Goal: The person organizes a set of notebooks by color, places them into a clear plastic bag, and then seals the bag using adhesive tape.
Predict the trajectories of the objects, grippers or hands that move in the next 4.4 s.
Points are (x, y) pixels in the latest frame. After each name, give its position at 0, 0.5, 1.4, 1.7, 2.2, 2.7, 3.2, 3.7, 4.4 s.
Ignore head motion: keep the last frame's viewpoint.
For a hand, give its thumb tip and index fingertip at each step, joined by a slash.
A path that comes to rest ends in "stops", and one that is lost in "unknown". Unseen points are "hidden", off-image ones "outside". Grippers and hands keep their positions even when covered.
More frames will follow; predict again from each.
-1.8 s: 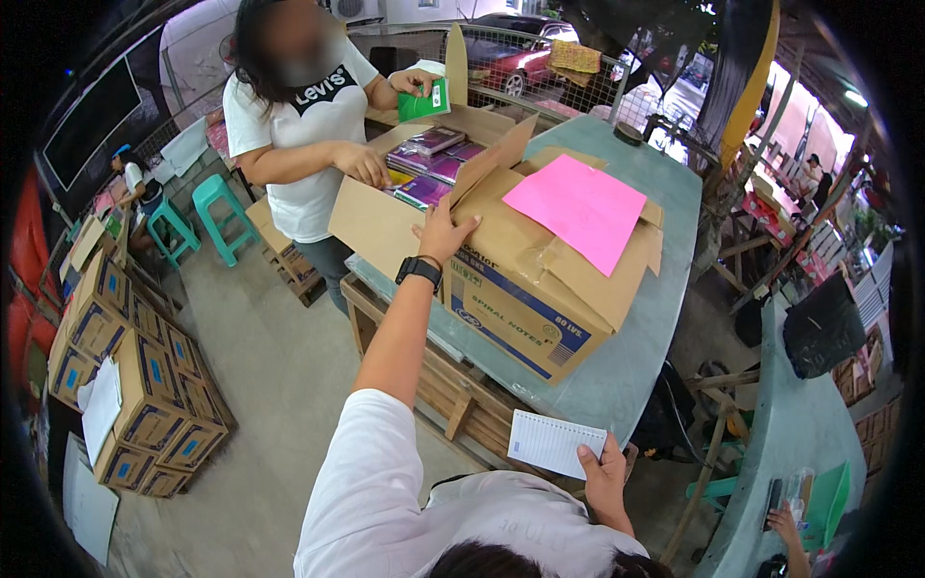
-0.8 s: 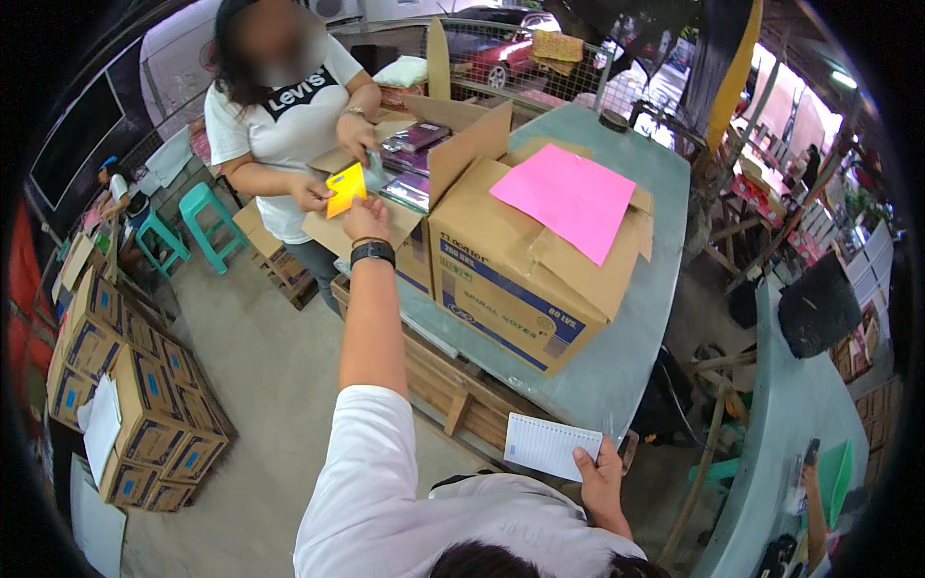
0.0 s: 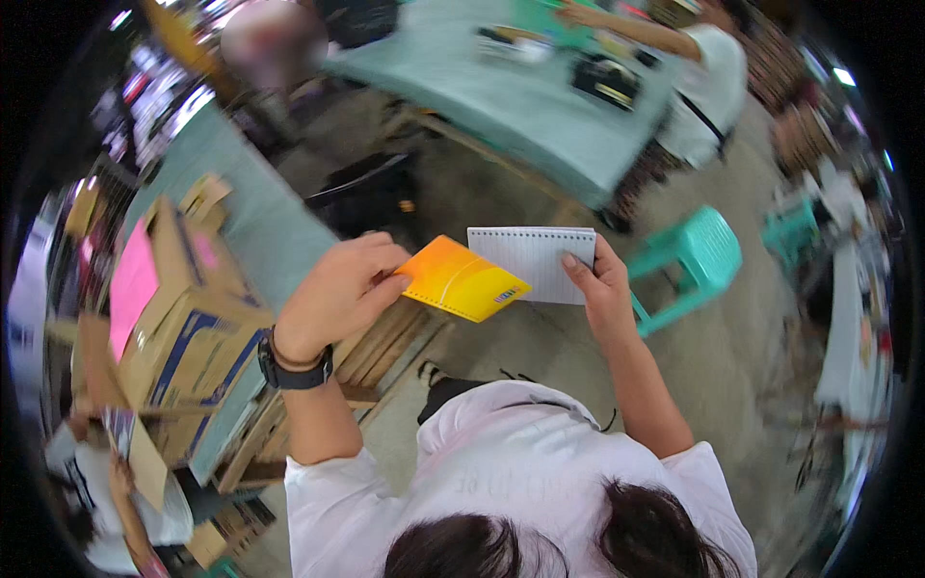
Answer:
yellow-orange notebook cover / small notebook: (462, 280) (750, 374) (833, 296) (832, 247) (818, 167) (792, 116) (758, 63) (707, 14) outside
white punched pad of lined pages: (535, 263) (727, 346) (833, 290) (831, 237) (813, 165) (792, 118) (757, 63) hidden hidden
left hand: (407, 278)/(405, 271) (759, 347)/(769, 341) (834, 285)/(828, 314) (831, 236)/(830, 251) (816, 164)/(815, 172) (795, 122)/(787, 114) (760, 58)/(758, 63) (705, 14)/(701, 13) outside
right hand: (565, 258)/(561, 244) (766, 355)/(753, 347) (836, 294)/(831, 289) (833, 243)/(832, 235) (817, 178)/(817, 167) (792, 110)/(787, 108) (759, 65)/(758, 63) (707, 13)/(705, 13) outside

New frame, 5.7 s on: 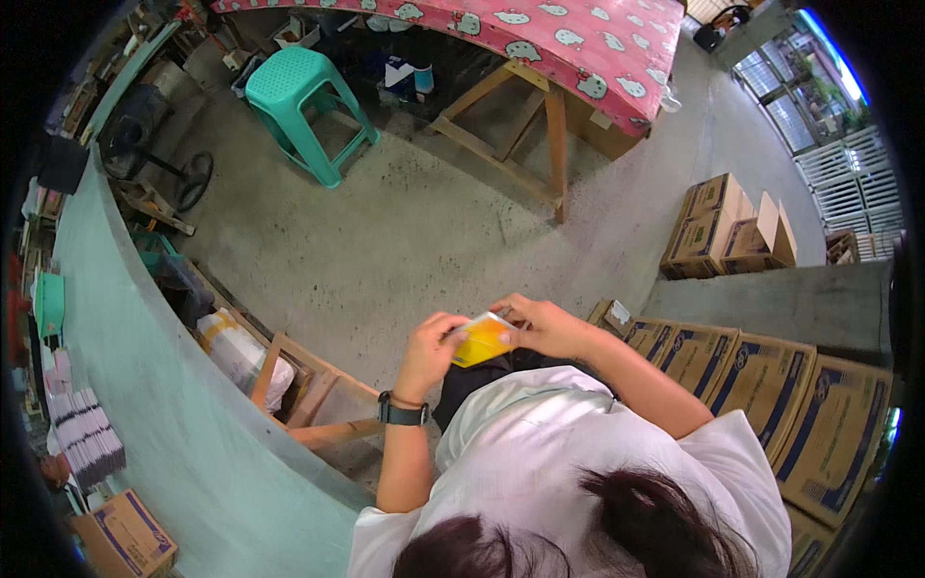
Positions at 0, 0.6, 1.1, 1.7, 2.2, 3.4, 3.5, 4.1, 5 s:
yellow-orange notebook cover / small notebook: (481, 341) (397, 167) (366, 183) (272, 135) (247, 173) outside outside outside outside
single black spiral coil: hidden (514, 228) (510, 262) (421, 94) outside outside outside outside outside
teal plastic stool: (306, 104) (306, 104) (306, 104) (306, 104) (296, 132) (248, 58) stops
left hand: (464, 334)/(465, 324) (386, 169)/(384, 167) (358, 186)/(356, 185) (262, 140)/(265, 136) (246, 167)/(256, 165) outside outside outside outside
right hand: (504, 333)/(497, 317) (514, 228)/(523, 230) (508, 256)/(511, 253) (419, 90)/(415, 86) outside outside outside outside outside

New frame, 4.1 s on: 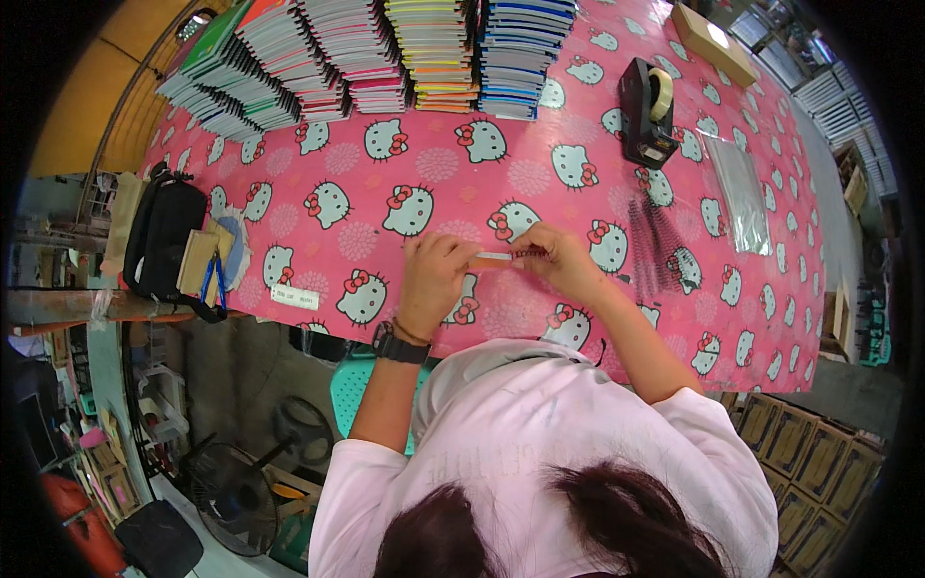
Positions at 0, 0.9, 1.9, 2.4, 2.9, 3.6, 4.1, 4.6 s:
yellow-orange notebook cover / small notebook: (484, 262) (452, 257) (481, 261) (506, 271) (492, 282) (299, 379) (386, 363) (417, 300)
single black spiral coil: (529, 257) (518, 266) (545, 270) (542, 275) (516, 279) (307, 365) (424, 339) (454, 289)
left hand: (468, 262)/(478, 249) (511, 278)/(511, 261) (502, 268)/(498, 262) (506, 279)/(497, 270) (495, 283)/(488, 281) (308, 371)/(303, 372) (394, 371)/(383, 362) (439, 297)/(432, 292)
right hand: (520, 261)/(515, 250) (529, 268)/(512, 235) (508, 243)/(504, 224) (530, 276)/(527, 258) (514, 305)/(506, 259) (353, 385)/(293, 334) (184, 253)/(168, 243) (380, 216)/(365, 198)

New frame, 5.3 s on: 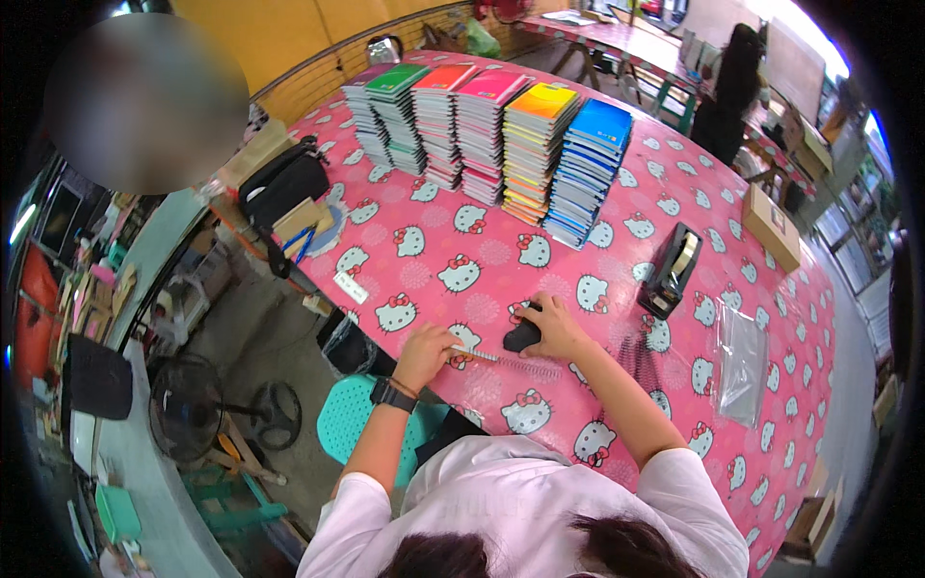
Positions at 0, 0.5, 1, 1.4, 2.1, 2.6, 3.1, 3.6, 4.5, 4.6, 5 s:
yellow-orange notebook cover / small notebook: (461, 351) (461, 349) (469, 348) (476, 351) (381, 271) (335, 247) (326, 254) (316, 297) (366, 272) (372, 271) (376, 280)
single black spiral coil: (517, 366) (527, 373) (502, 367) (517, 368) (385, 256) (338, 234) (327, 238) (348, 254) (380, 278) stops
black rubber pad: (522, 332) (499, 352) (491, 334) (486, 337) (426, 269) stops
blue-handled cutting pliers: (301, 241) (301, 241) (301, 241) (301, 241) (301, 241) (301, 241) (301, 241) (301, 241) (428, 249) (428, 243) (419, 267)
left hand: (452, 353)/(455, 343) (460, 352)/(464, 340) (462, 341)/(460, 327) (457, 340)/(460, 329) (373, 262)/(378, 255) (338, 239)/(343, 229) (327, 244)/(330, 237) (301, 280)/(300, 274) (368, 300)/(370, 290) (377, 290)/(376, 269) (396, 265)/(394, 243)
right hand: (527, 356)/(520, 320) (513, 359)/(503, 345) (499, 341)/(494, 329) (497, 344)/(490, 333) (388, 264)/(392, 250) (317, 254)/(346, 229) (321, 240)/(327, 231) (297, 287)/(301, 282) (434, 257)/(450, 250) (428, 260)/(451, 246) (424, 268)/(423, 272)

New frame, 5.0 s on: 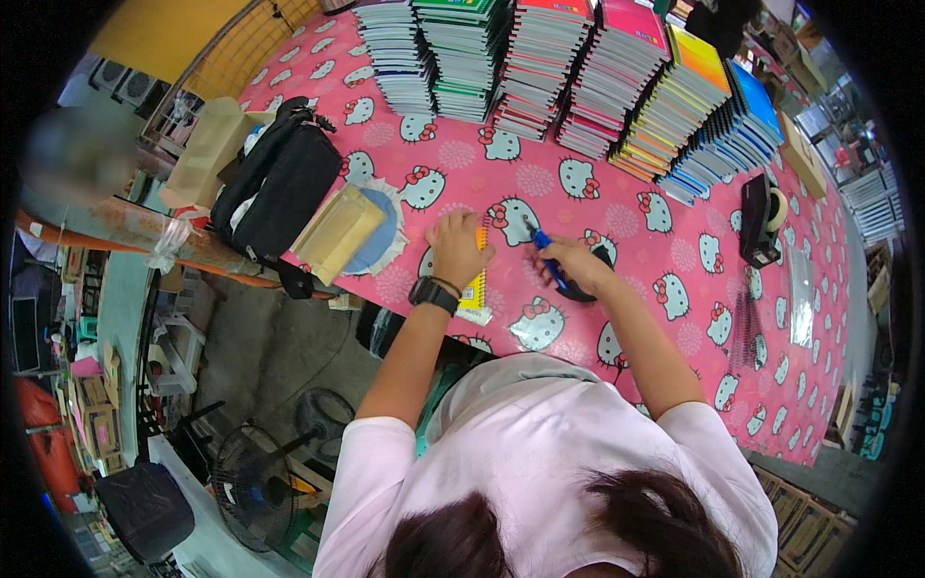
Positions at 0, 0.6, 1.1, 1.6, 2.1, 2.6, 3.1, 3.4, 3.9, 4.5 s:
yellow-orange notebook cover / small notebook: (470, 275) (454, 298) (442, 322) (419, 317) (386, 333) (391, 299) (401, 285) (389, 312) (398, 313) (403, 307)
single black spiral coil: (483, 272) (460, 298) (453, 313) (429, 309) (389, 320) (400, 288) (407, 273) (400, 300) (411, 305) (416, 304)
black rubber pad: (584, 277) (584, 277) (584, 277) (584, 277) (578, 266) (422, 198) (433, 194) stops
blue-handled cutting pliers: (546, 254) (507, 289) (498, 301) (540, 274) (598, 242) (390, 148) (484, 231) (428, 239) (424, 242) (454, 271)
left hand: (491, 248)/(480, 219) (455, 207)/(476, 234) (470, 223)/(476, 245) (401, 228)/(408, 241) (342, 256)/(363, 263) (351, 214)/(371, 222) (373, 196)/(392, 190) (389, 205)/(403, 197) (394, 209)/(403, 207) (395, 218)/(397, 208)
right hand: (541, 250)/(532, 252) (510, 280)/(485, 298) (502, 295)/(484, 307) (537, 295)/(538, 275) (583, 258)/(598, 227) (388, 161)/(400, 141) (480, 249)/(486, 230) (450, 251)/(440, 215) (454, 252)/(438, 215) (427, 274)/(449, 276)

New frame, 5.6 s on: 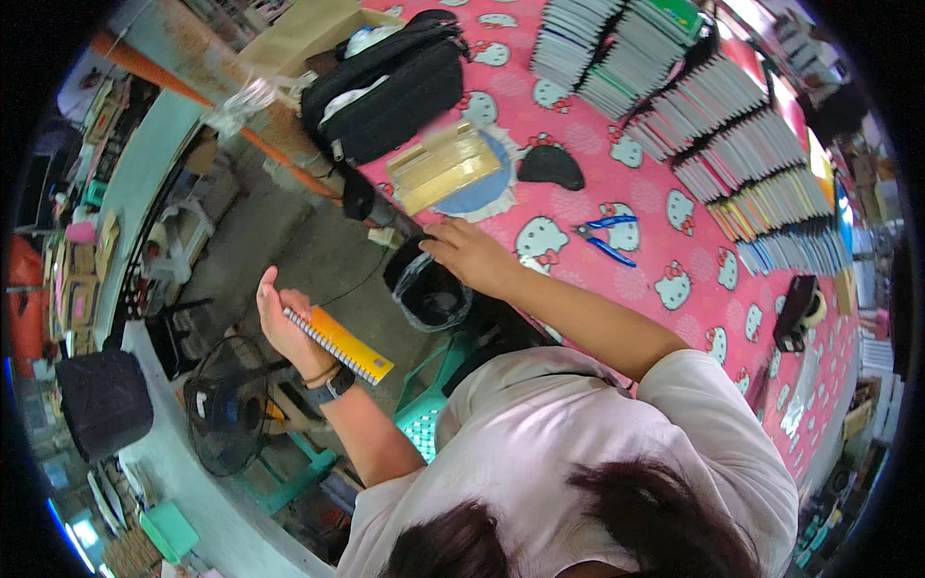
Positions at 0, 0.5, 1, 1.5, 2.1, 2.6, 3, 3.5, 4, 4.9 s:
yellow-orange notebook cover / small notebook: (341, 344) (471, 233) (624, 340) (687, 390) (639, 354) (622, 358) (613, 356) (699, 349) (690, 134) (823, 167)
single black spiral coil: (330, 348) (486, 237) (631, 349) (686, 386) (636, 343) (617, 348) (607, 346) (688, 337) (654, 120) hidden
black rubber pad: (551, 166) (536, 160) (700, 308) (777, 380) (789, 367) stops
blue-handled cutting pliers: (604, 236) (601, 265) (730, 362) (791, 377) (790, 363) stops
bunch of black spiral coils: (758, 396) (758, 396) (758, 396) (758, 396) (756, 388) (777, 303) (780, 290) (784, 307) stops
left hand: (266, 288)/(276, 268) (526, 172)/(497, 142) (691, 312)/(681, 298) (738, 355)/(734, 356) (677, 276)/(683, 289) (658, 284)/(659, 292) (653, 284)/(657, 293) (738, 265)/(730, 286) (678, 127)/(679, 111) (815, 201)/(823, 175)
right hand: (447, 261)/(432, 242) (601, 292)/(615, 266) (715, 355)/(721, 335) (781, 367)/(784, 372) (733, 393)/(755, 388) (755, 312)/(775, 299) (759, 299)/(762, 298) (708, 338)/(697, 315) (676, 247)/(669, 229) (744, 356)/(742, 343)

